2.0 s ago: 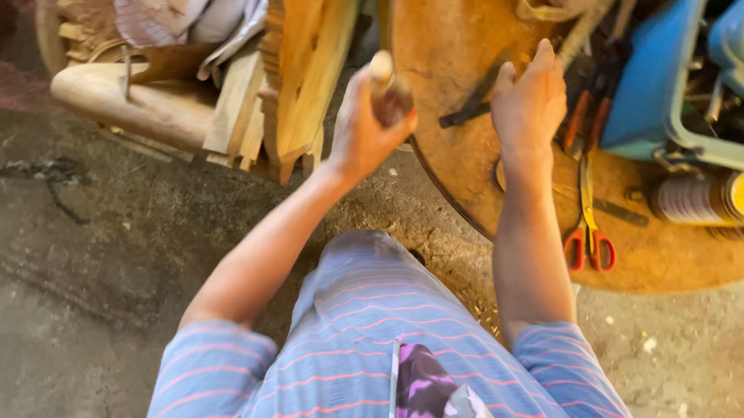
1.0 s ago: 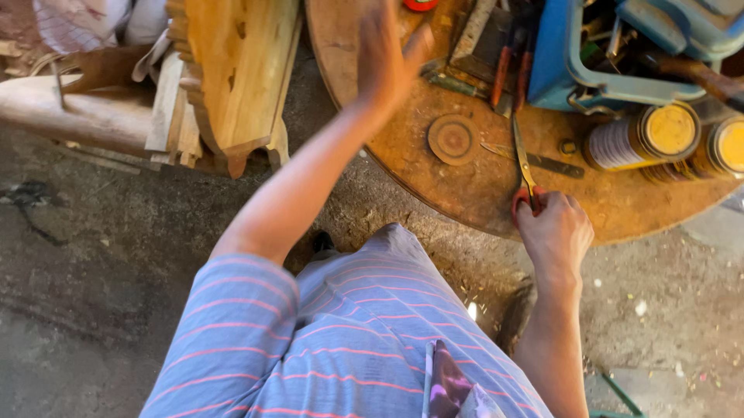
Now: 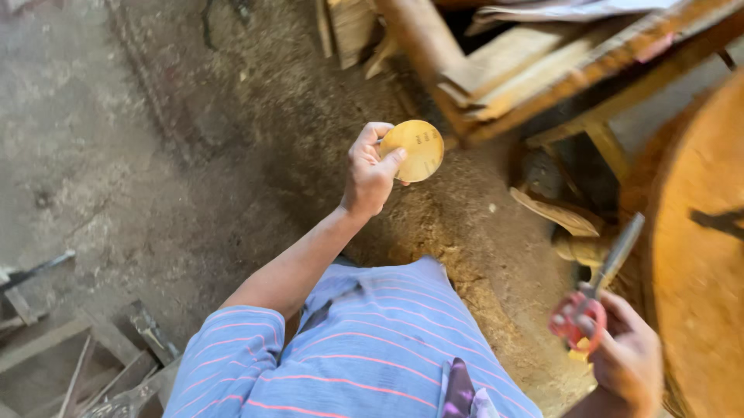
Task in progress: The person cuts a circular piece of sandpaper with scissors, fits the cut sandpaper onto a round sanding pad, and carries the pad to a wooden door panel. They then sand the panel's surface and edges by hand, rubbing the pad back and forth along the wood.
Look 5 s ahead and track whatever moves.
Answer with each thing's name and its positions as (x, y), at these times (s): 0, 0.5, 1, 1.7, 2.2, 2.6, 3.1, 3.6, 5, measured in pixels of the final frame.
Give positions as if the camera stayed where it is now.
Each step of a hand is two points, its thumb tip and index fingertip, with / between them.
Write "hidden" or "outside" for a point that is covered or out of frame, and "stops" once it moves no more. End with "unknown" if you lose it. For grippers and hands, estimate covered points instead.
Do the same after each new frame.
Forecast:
red-handled scissors: (599, 288) (282, 140) (79, 19) outside outside outside outside hidden hidden
round sanding pad: (412, 151) (177, 126) (37, 39) outside outside outside outside outside outside
left hand: (402, 150)/(397, 132) (170, 131)/(153, 113) (8, 34)/(20, 43) outside outside outside outside outside outside
right hand: (582, 321)/(586, 292) (284, 145)/(283, 131) (87, 21)/(78, 23) outside outside outside outside outside outside

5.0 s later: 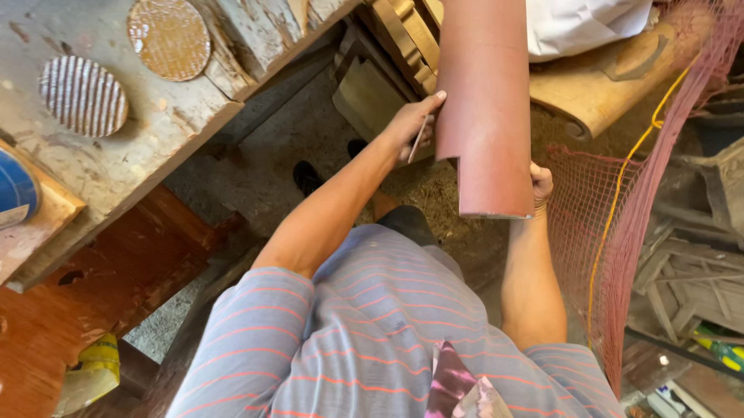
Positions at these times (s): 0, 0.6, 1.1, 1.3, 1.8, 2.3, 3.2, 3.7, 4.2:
round sanding pad: (418, 139) (426, 129) (418, 136) (448, 120) (418, 112) (407, 119) stops
reddish-brown sandpaper roll: (485, 99) (450, 70) (451, 94) (447, 93) (442, 95) (441, 94) (443, 95) stops
left hand: (443, 93)/(439, 117) (431, 88)/(424, 105) (420, 95)/(410, 113) (402, 90)/(400, 106) (390, 100)/(395, 108) (382, 104)/(392, 110) (387, 107)/(389, 117) (395, 118)/(394, 119) (384, 110)/(397, 116)
right hand: (535, 159)/(521, 163) (484, 126)/(493, 119) (421, 147)/(423, 146) (460, 128)/(460, 133) (435, 107)/(436, 104) (422, 111)/(424, 109) (417, 115)/(422, 112) (419, 116)/(426, 110) (423, 116)/(429, 112)

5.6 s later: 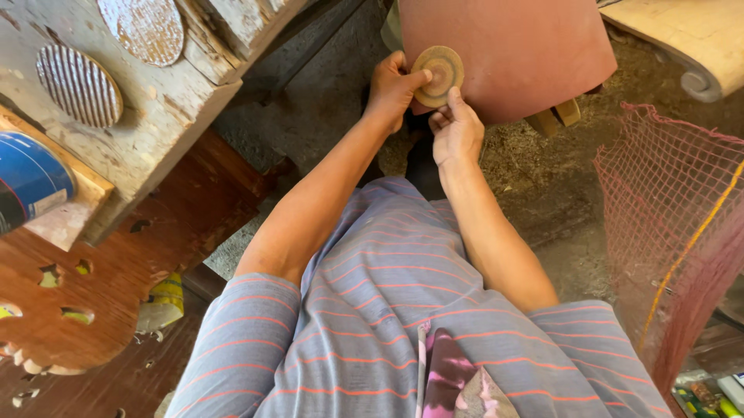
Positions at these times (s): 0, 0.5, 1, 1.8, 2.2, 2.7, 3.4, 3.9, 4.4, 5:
red-handled scissors: hidden hidden hidden hidden hidden hidden (535, 100) (424, 161) (423, 136) (423, 122)
round sanding pad: (437, 77) (450, 72) (438, 75) (447, 67) (442, 64) (452, 64) (436, 69) (428, 68) stops
reddish-brown sandpaper roll: (508, 49) (513, 53) (507, 57) (515, 46) outside (493, 12) (501, 33) (496, 58) (488, 67) (483, 69)
left hand: (430, 73)/(415, 74) (452, 67)/(451, 69) (440, 70)/(439, 72) (447, 70)/(447, 70) (455, 60)/(448, 60) (456, 62)/(449, 62) (436, 70)/(436, 66) (430, 69)/(428, 66) (429, 71)/(427, 66) (426, 75)/(427, 70)
right hand: (458, 88)/(452, 101) (477, 110)/(463, 107) (454, 97)/(450, 106) (499, 118)/(496, 121) (383, 39)/(384, 29) outside (520, 126)/(516, 96) (415, 178)/(410, 162) (416, 148)/(407, 133) (413, 130)/(402, 127)

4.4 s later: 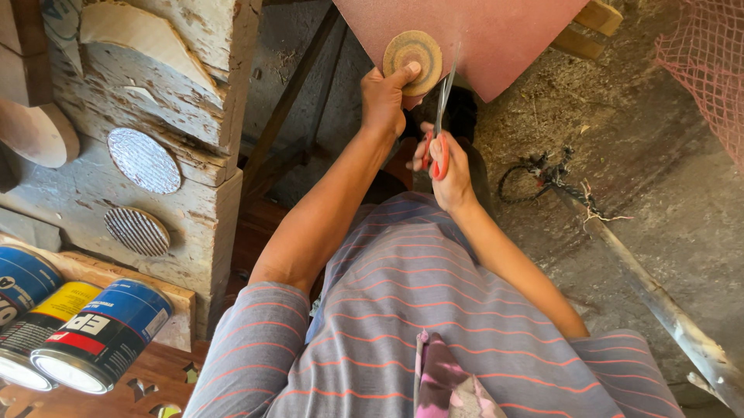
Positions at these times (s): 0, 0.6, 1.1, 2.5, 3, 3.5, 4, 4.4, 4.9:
red-handled scissors: (438, 125) (431, 113) (431, 113) (438, 109) (438, 109) (441, 107) (445, 105) stops
round sanding pad: (413, 63) (413, 66) (414, 64) (411, 75) (410, 75) (409, 78) stops
reddish-brown sandpaper roll: (471, 26) (468, 31) (468, 32) (466, 38) (465, 41) (466, 41) (470, 43) stops
left hand: (414, 63)/(411, 60) (413, 68)/(412, 63) (414, 67)/(413, 59) (411, 77)/(409, 70) (411, 77)/(409, 70) (408, 79)/(407, 71) (408, 82)/(408, 73) stops
right hand: (436, 141)/(422, 130) (424, 126)/(414, 128) (419, 124)/(415, 119) (431, 125)/(423, 128) (432, 125)/(427, 130) (437, 124)/(434, 129) (441, 124)/(438, 128) (446, 121)/(441, 126) (449, 122)/(444, 126)

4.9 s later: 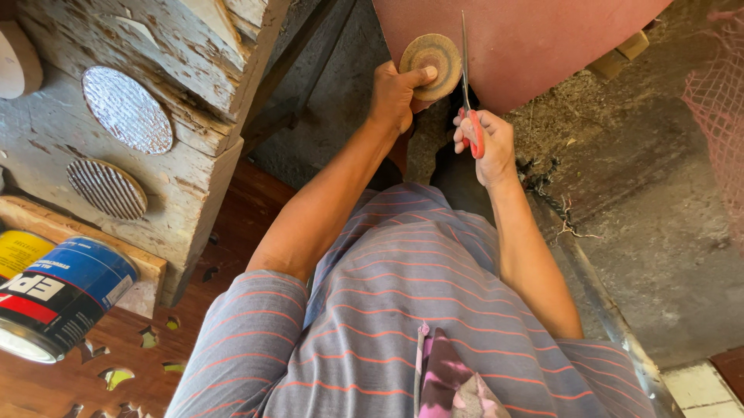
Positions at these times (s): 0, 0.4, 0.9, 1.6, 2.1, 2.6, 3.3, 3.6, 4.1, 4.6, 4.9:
red-handled scissors: (467, 99) (465, 101) (465, 96) (471, 87) (470, 89) (483, 84) (481, 68) (486, 65) (492, 53) (489, 38) (491, 40)
round sanding pad: (430, 67) (427, 71) (426, 73) (429, 71) (427, 72) (437, 69) (435, 62) (439, 59) (443, 57) stops
reddish-brown sandpaper roll: (511, 37) (513, 38) (516, 31) (522, 17) (520, 17) (524, 5) outside outside outside outside outside
left hand: (432, 70)/(432, 58) (429, 73)/(428, 61) (426, 76)/(427, 66) (429, 73)/(430, 61) (427, 77)/(428, 64) (436, 74)/(431, 73) (433, 64)/(427, 64) (437, 63)/(432, 59) (441, 61)/(437, 53) stops
right hand: (467, 120)/(459, 122) (466, 122)/(459, 126) (469, 116)/(460, 118) (479, 108)/(469, 113) (475, 112)/(470, 113) (488, 104)/(482, 110) (493, 87)/(484, 95) (497, 81)/(491, 90) (507, 69)/(502, 78) (519, 41)/(507, 67) (517, 44)/(508, 64)

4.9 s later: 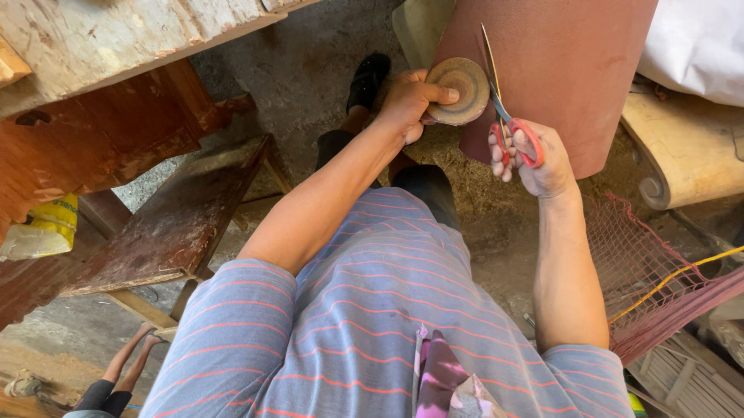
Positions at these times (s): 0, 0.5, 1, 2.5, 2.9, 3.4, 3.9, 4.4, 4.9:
red-handled scissors: (502, 111) (514, 110) (515, 104) (533, 89) (535, 88) (539, 89) (551, 96) (591, 110) (533, 75)
round sanding pad: (457, 92) (465, 91) (468, 90) (477, 88) (479, 94) (485, 97) (490, 102) stops
reddish-brown sandpaper roll: (549, 70) (555, 61) (560, 53) (570, 37) (572, 37) (578, 34) (584, 37) (578, 49) (578, 49)
left hand: (452, 92)/(449, 86) (460, 92)/(460, 84) (463, 92)/(463, 82) (472, 88)/(473, 80) (475, 95)/(477, 85) (481, 99)/(482, 89) (487, 104)/(489, 93) (483, 107)/(483, 99) (487, 106)/(490, 97)
right hand: (520, 131)/(496, 137) (533, 135)/(512, 136) (533, 126)/(513, 130) (558, 103)/(542, 110) (564, 100)/(550, 110) (563, 101)/(551, 110) (576, 108)/(565, 115) (562, 142)/(581, 132) (513, 87)/(530, 93)

